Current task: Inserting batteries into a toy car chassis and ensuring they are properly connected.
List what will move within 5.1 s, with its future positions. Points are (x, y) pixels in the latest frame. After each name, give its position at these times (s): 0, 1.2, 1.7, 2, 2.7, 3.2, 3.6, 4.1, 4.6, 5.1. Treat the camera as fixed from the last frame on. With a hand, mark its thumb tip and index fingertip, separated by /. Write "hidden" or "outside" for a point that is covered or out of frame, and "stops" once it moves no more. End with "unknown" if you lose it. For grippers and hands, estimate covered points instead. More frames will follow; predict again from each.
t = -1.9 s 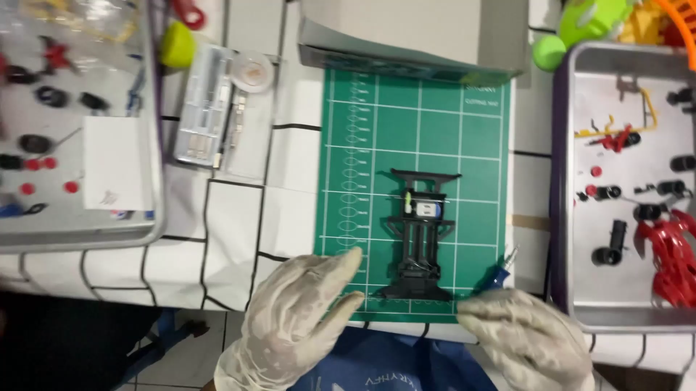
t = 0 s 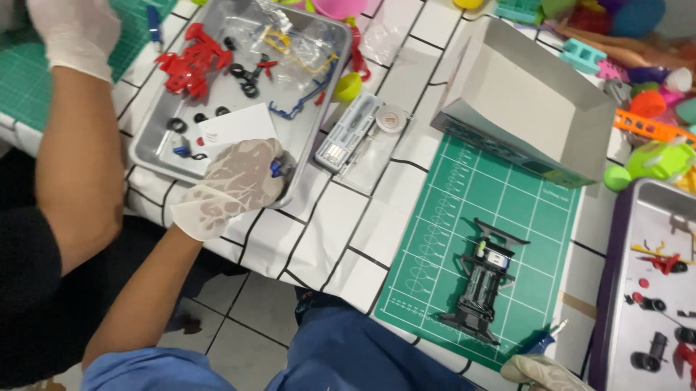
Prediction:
blue and white AA battery: hidden (271, 130) (410, 260) (473, 335) (523, 299) (528, 301) (529, 297) (525, 294) (497, 279) (507, 277)
blue and white AA battery: hidden (244, 145) (373, 250) (433, 323) hidden hidden hidden hidden hidden hidden
left hand: (282, 171)/(280, 162) (276, 145)/(278, 119) (414, 274)/(401, 250) (483, 359)/(462, 330) (473, 321)/(462, 271) (470, 331)/(473, 270) (466, 326)/(469, 278) (462, 322)/(467, 280) stops

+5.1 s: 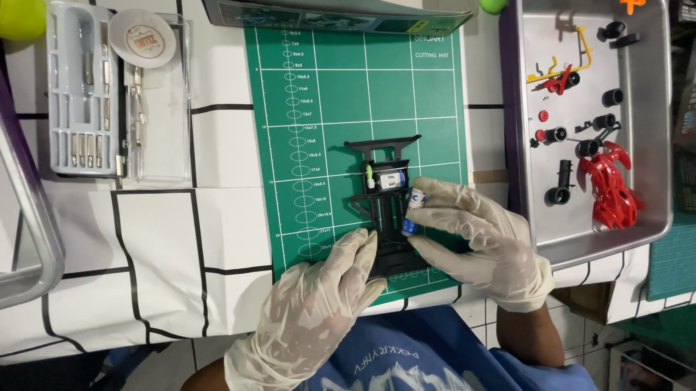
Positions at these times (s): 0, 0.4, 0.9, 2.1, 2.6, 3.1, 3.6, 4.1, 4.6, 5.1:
blue and white AA battery: (412, 213) (403, 216) (398, 218) stops
left hand: (384, 278)/(372, 239) (381, 275)/(385, 243) (378, 266)/(391, 237) (373, 289)/(363, 269) (380, 287)/(370, 260) (383, 288)/(370, 265) (383, 287)/(370, 268) (388, 287)/(371, 268) (390, 288)/(372, 271) (419, 347)/(387, 313)
right hand: (412, 234)/(432, 217) (402, 239)/(401, 221) (399, 236)/(395, 212) (394, 242)/(395, 216) (423, 244)/(415, 234) (430, 242)/(434, 236) (411, 237)/(393, 224) (397, 243)/(393, 219) (393, 244)/(391, 217) (453, 318)/(453, 296)

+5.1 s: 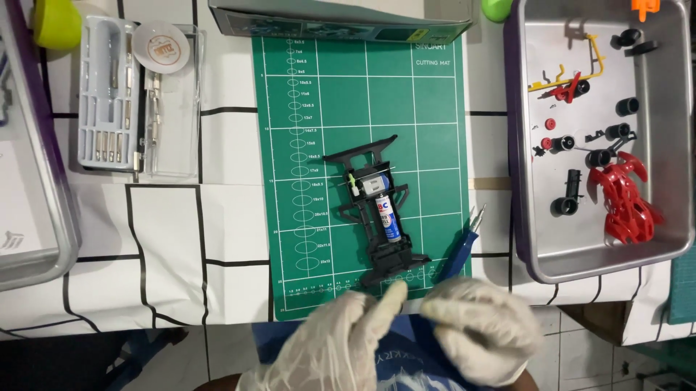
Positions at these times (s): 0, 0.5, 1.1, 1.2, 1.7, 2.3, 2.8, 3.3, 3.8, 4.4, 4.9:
blue and white AA battery: hidden (419, 341) (423, 342) (423, 347) (456, 252) (405, 213) (390, 217) (376, 221) (374, 221) stops
left hand: (409, 350)/(380, 314) (426, 365)/(416, 318) (418, 332)/(420, 306) (421, 335)/(422, 306) (397, 287)/(374, 254) (366, 281)/(364, 277) (369, 273)/(368, 269) (363, 268)/(367, 263) stops
right hand: (439, 320)/(438, 297) (428, 347)/(436, 332) (415, 371)/(428, 333) (412, 358)/(422, 320) (446, 276)/(450, 241) (398, 246)/(396, 227) (367, 236)/(363, 217) (377, 223)/(375, 204) (377, 221)/(372, 205) (370, 220)/(371, 205) (376, 219)/(380, 203)

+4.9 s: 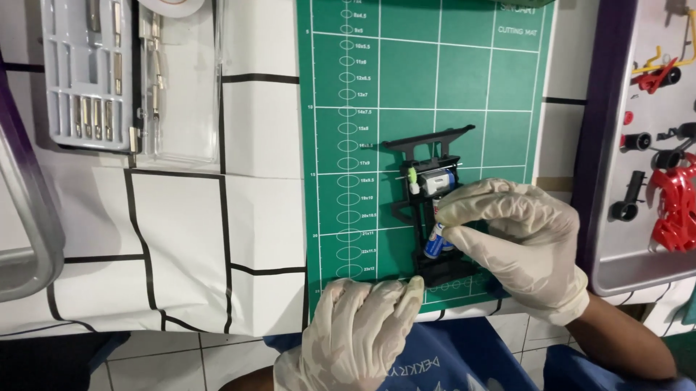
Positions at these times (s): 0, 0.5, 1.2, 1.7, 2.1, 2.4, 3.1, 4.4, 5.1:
black toy car chassis: (436, 207) (432, 205) (422, 209) (419, 207) (420, 210) (428, 210) (440, 212) (426, 199) (432, 212)
blue and white AA battery: (437, 236) (428, 231) (420, 239) (418, 234) (424, 247) (509, 279) (465, 260) (425, 221) (421, 223)
left hand: (417, 290)/(422, 284) (412, 287)/(416, 282) (406, 289)/(411, 284) (407, 292)/(408, 282) (403, 294)/(408, 286) (415, 296)/(416, 286) (427, 288)/(428, 283) (424, 297)/(421, 279) (408, 287)/(394, 280)
right hand: (444, 234)/(452, 217) (431, 233)/(442, 214) (416, 235)/(430, 217) (428, 224)/(465, 228) (430, 248)/(438, 235) (535, 291)/(544, 267) (465, 295)/(486, 280) (440, 252)/(438, 240) (507, 238)/(576, 253)

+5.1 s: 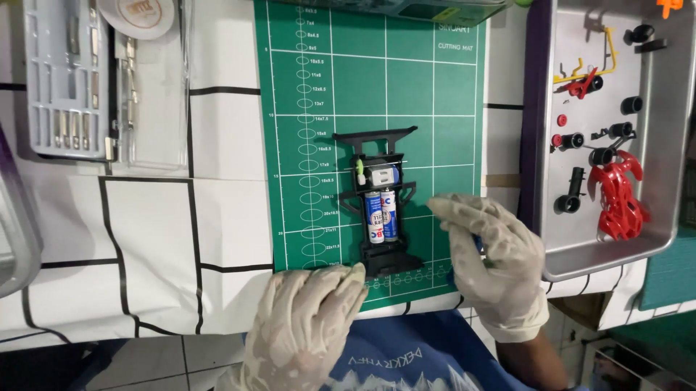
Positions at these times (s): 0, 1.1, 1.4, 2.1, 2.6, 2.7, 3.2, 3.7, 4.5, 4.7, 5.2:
black toy car chassis: (381, 204) (417, 213) (414, 211) (396, 195) (398, 197) (397, 200) (391, 196) (389, 189) (395, 194) stops
blue and white AA battery: (389, 214) (412, 215) (410, 213) (401, 196) (401, 191) (400, 193) (396, 200) (390, 195) (395, 202) stops
blue and white AA battery: (374, 216) (395, 215) (392, 211) (382, 201) (390, 205) (398, 205) (470, 182) (452, 177) stops
left hand: (365, 276)/(350, 269) (421, 244)/(404, 200) (420, 241)/(389, 184) (413, 209)/(404, 174) (394, 203)/(396, 173) (390, 203)/(390, 174) (381, 210)/(375, 194) (377, 203)/(373, 187) (383, 204)/(393, 189) (384, 206)/(394, 188) (386, 207)/(396, 176)
right hand: (450, 225)/(487, 225) (411, 239)/(415, 226) (410, 234)/(412, 216) (429, 237)/(447, 200) (411, 238)/(413, 211) (427, 229)/(425, 211) (491, 213)/(503, 205) (442, 224)/(448, 216) (444, 233)/(441, 220) (435, 239)/(439, 212) (432, 231)/(435, 212)

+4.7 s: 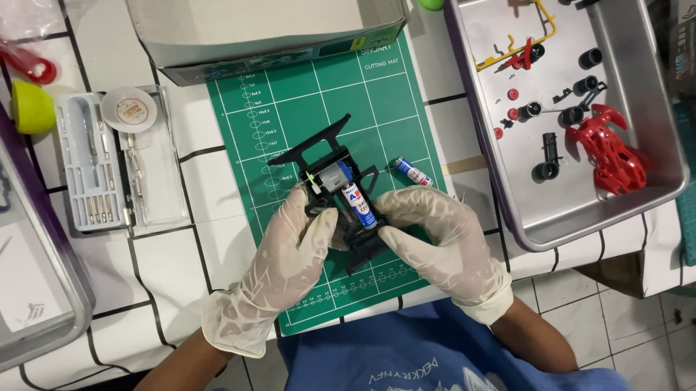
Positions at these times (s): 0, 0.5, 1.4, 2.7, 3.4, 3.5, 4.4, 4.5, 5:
blue and white AA battery: (359, 205) (358, 205) (344, 201) (362, 207) (355, 201) (354, 201) (358, 204) stops
small black plastic clip: (507, 123) (507, 123) (507, 123) hidden hidden hidden hidden hidden (419, 222)
left hand: (335, 211)/(345, 195) (335, 212)/(344, 184) (321, 211)/(310, 190) (339, 213)/(345, 176) (344, 217)/(343, 191) (345, 217)/(343, 192) (334, 220)/(326, 188) (334, 225)/(323, 189) (337, 222)/(329, 185)
right hand: (384, 230)/(383, 206) (379, 224)/(379, 207) (583, 178)/(584, 149) (443, 235)/(432, 226) (414, 223)/(410, 202) (405, 224)/(402, 201) (414, 215)/(406, 197) (421, 218)/(428, 189) (417, 231)/(422, 188)

